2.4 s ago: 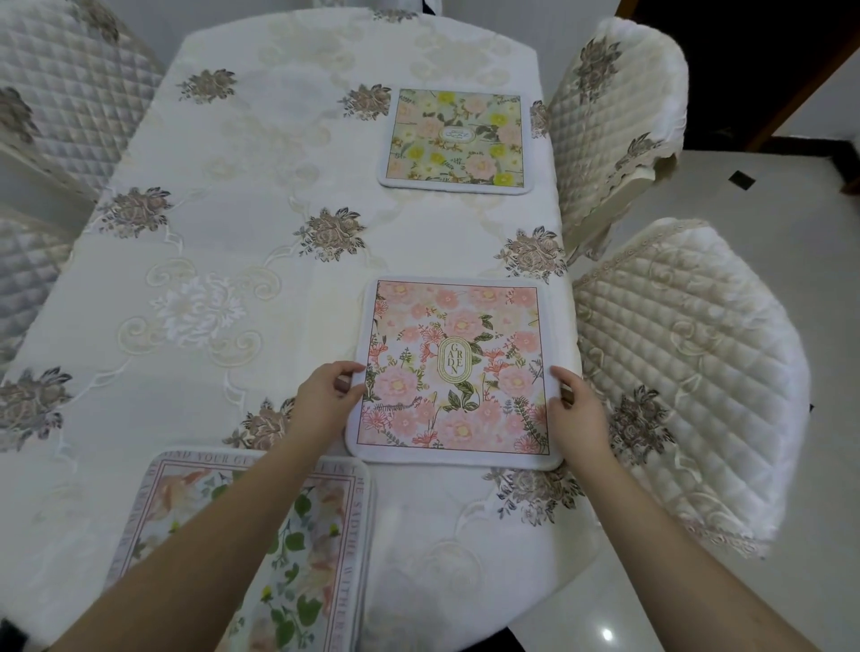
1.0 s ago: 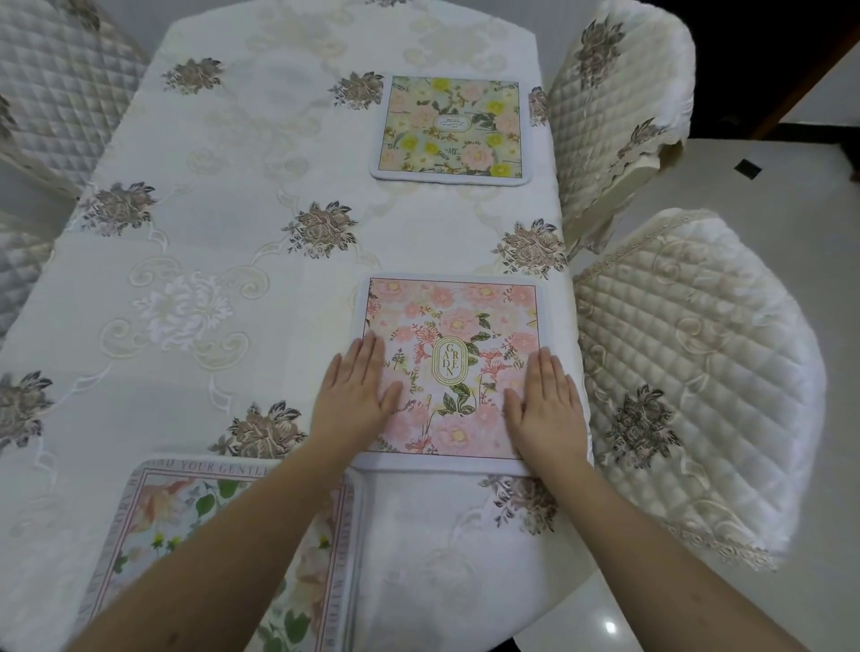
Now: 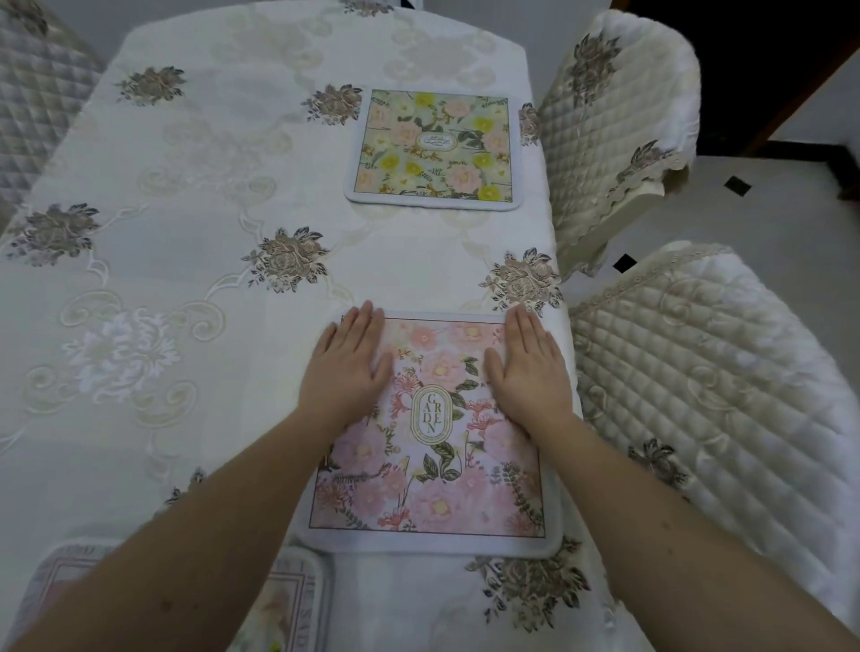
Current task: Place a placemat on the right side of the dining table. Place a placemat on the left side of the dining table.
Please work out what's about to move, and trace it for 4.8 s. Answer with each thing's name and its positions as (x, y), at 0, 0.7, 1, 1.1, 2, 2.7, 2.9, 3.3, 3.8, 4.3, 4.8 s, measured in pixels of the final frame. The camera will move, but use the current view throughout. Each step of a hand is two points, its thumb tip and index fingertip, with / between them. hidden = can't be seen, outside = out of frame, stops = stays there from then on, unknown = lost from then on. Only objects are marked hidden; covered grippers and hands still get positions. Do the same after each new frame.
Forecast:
peach-flower placemat with lettered border: (168, 625) (168, 625) (168, 625) (168, 625) (168, 625) (168, 625) (168, 625) (168, 625) outside outside outside
left hand: (388, 350)/(375, 308) (405, 387)/(388, 344) (355, 503)/(348, 429) (336, 552)/(334, 464) outside outside outside outside outside outside outside
right hand: (493, 348)/(515, 310) (505, 393)/(517, 348) (458, 509)/(470, 434) (439, 561)/(457, 471) outside outside outside outside outside outside outside

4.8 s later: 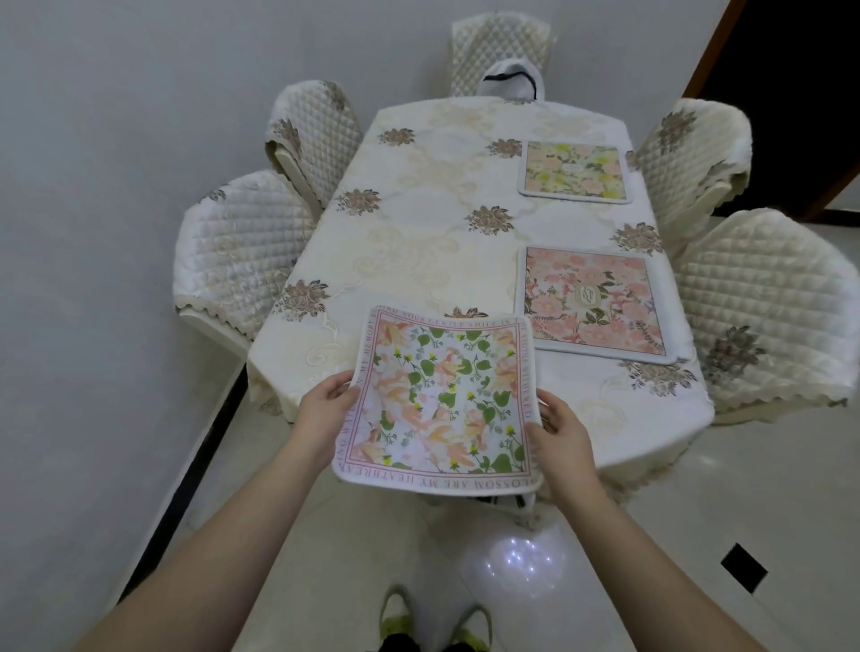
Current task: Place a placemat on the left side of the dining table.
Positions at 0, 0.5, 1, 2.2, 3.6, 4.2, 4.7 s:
peach-flower placemat with lettered border: (443, 397) (401, 372) (326, 337) (357, 267) (368, 273) stops
left hand: (361, 391)/(361, 379) (316, 371)/(316, 358) (237, 339)/(239, 318) (289, 267)/(291, 256) (308, 275)/(307, 265) (324, 261)/(323, 245) (364, 247)/(370, 236)
right hand: (529, 423)/(534, 390) (483, 395)/(489, 362) (388, 359)/(403, 331) (413, 276)/(421, 259) (424, 292)/(430, 285) (396, 263)/(402, 253) (375, 244)/(386, 234)

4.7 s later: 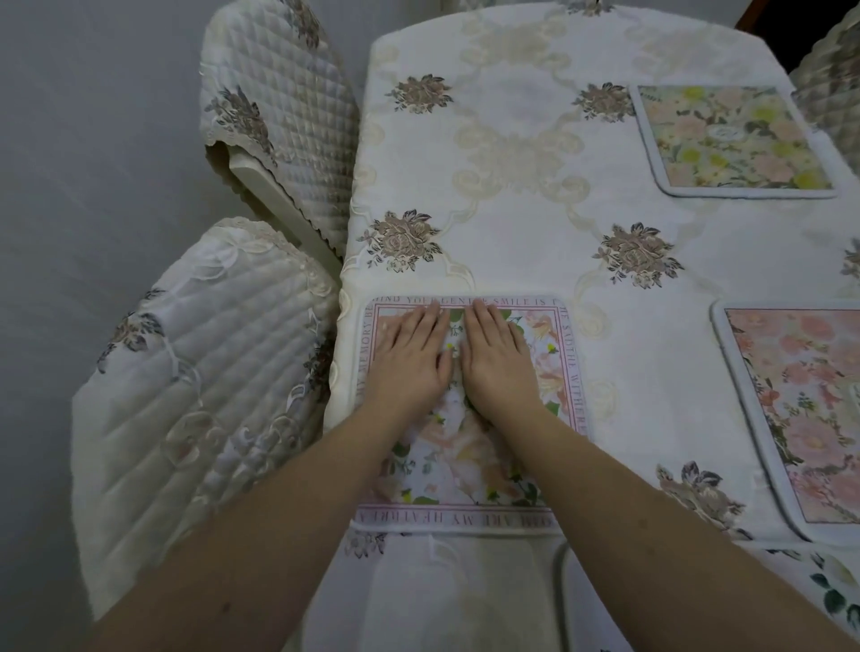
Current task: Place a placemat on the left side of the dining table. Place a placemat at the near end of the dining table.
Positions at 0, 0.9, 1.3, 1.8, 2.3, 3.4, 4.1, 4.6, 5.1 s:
white "Beautiful" floral placemat: (726, 618) (726, 618) (726, 618) (726, 618) (726, 618) (726, 618) (726, 618) outside outside
left hand: (446, 348)/(441, 314) (435, 402)/(425, 358) (404, 441)/(389, 393) (371, 456)/(352, 424) (481, 625)/(458, 534) outside outside outside outside
right hand: (465, 340)/(471, 308) (468, 385)/(479, 347) (505, 421)/(515, 378) (559, 443)/(572, 402) outside/(652, 579) outside outside outside outside

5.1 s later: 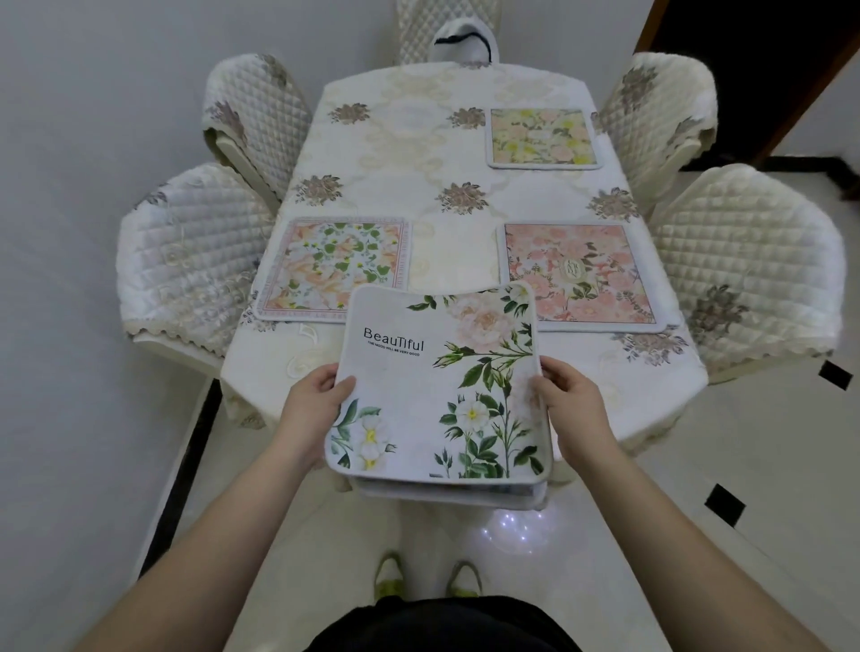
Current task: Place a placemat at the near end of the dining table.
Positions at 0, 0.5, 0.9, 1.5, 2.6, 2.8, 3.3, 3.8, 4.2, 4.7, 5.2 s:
white "Beautiful" floral placemat: (441, 383) (371, 372) (228, 399) outside (18, 289) (18, 269) (17, 227) (67, 182) (94, 142) (120, 106) (164, 91)
left hand: (353, 381)/(356, 374) (257, 382)/(266, 377) (77, 435)/(88, 424) outside outside outside outside outside outside/(5, 128) (34, 84)/(40, 81) (89, 76)/(93, 72)
right hand: (535, 383)/(526, 361) (465, 341)/(461, 323) (331, 357)/(316, 343) (15, 425)/(7, 412) (90, 238)/(96, 231) (80, 221)/(91, 214) (62, 195)/(67, 188) (109, 151)/(111, 144) (134, 109)/(140, 104) (160, 81)/(161, 76) (200, 62)/(203, 58)

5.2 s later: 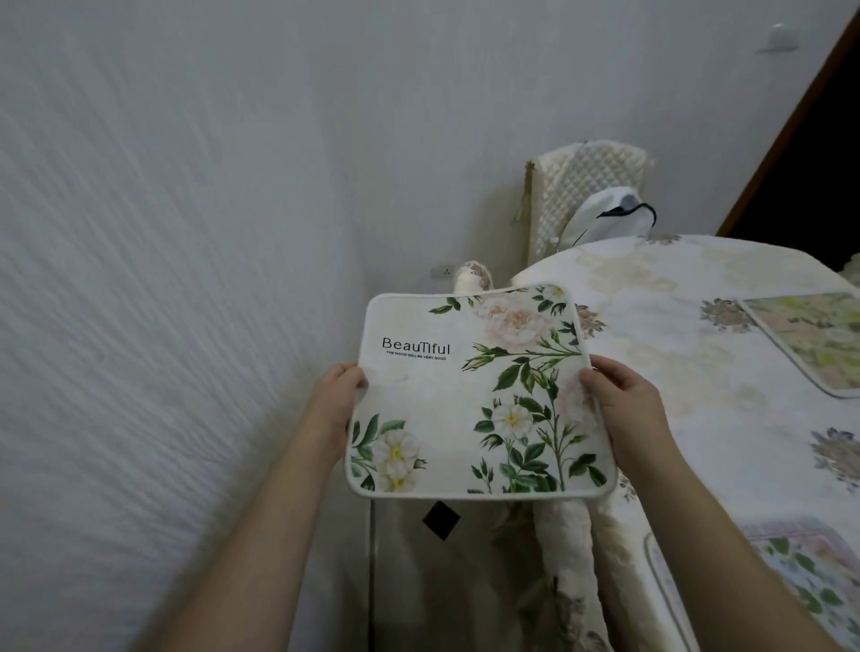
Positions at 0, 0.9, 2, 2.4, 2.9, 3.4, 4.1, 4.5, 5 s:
white "Beautiful" floral placemat: (477, 393) (552, 329) (608, 346) (613, 341) (617, 340) (618, 353) (614, 364) stops
left hand: (364, 387)/(369, 379) (484, 281)/(495, 275) (571, 287)/(580, 287) (580, 286)/(591, 285) (584, 289)/(594, 289) (594, 305)/(600, 304) (587, 315)/(592, 312) (588, 318)/(595, 313) (639, 340)/(663, 340)
right hand: (584, 370)/(579, 360) (657, 364)/(660, 356) (676, 407)/(685, 403) (662, 399)/(673, 396) (665, 391)/(676, 391) (663, 400)/(674, 406) (650, 420)/(660, 428) (656, 422)/(670, 431) (667, 354)/(691, 352)

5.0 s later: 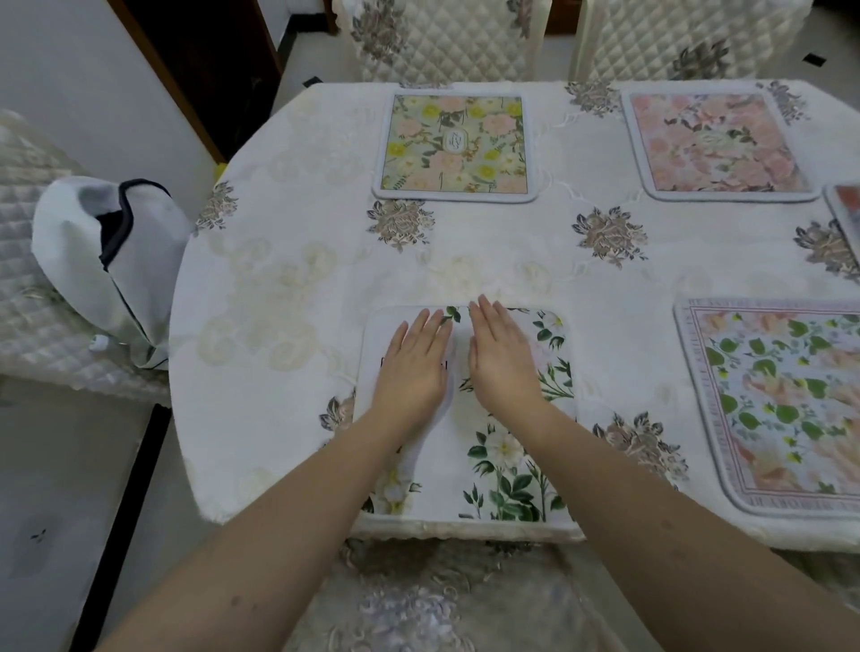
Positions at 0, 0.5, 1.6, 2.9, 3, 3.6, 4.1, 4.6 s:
left hand: (439, 359)/(441, 323) (434, 357)/(428, 317) (388, 464)/(380, 418) (647, 532)/(608, 458) (716, 545)/(667, 467) outside outside outside
right hand: (478, 338)/(478, 305) (492, 355)/(511, 319) (547, 465)/(558, 421) (741, 519)/(713, 452) (797, 523)/(771, 457) outside outside outside

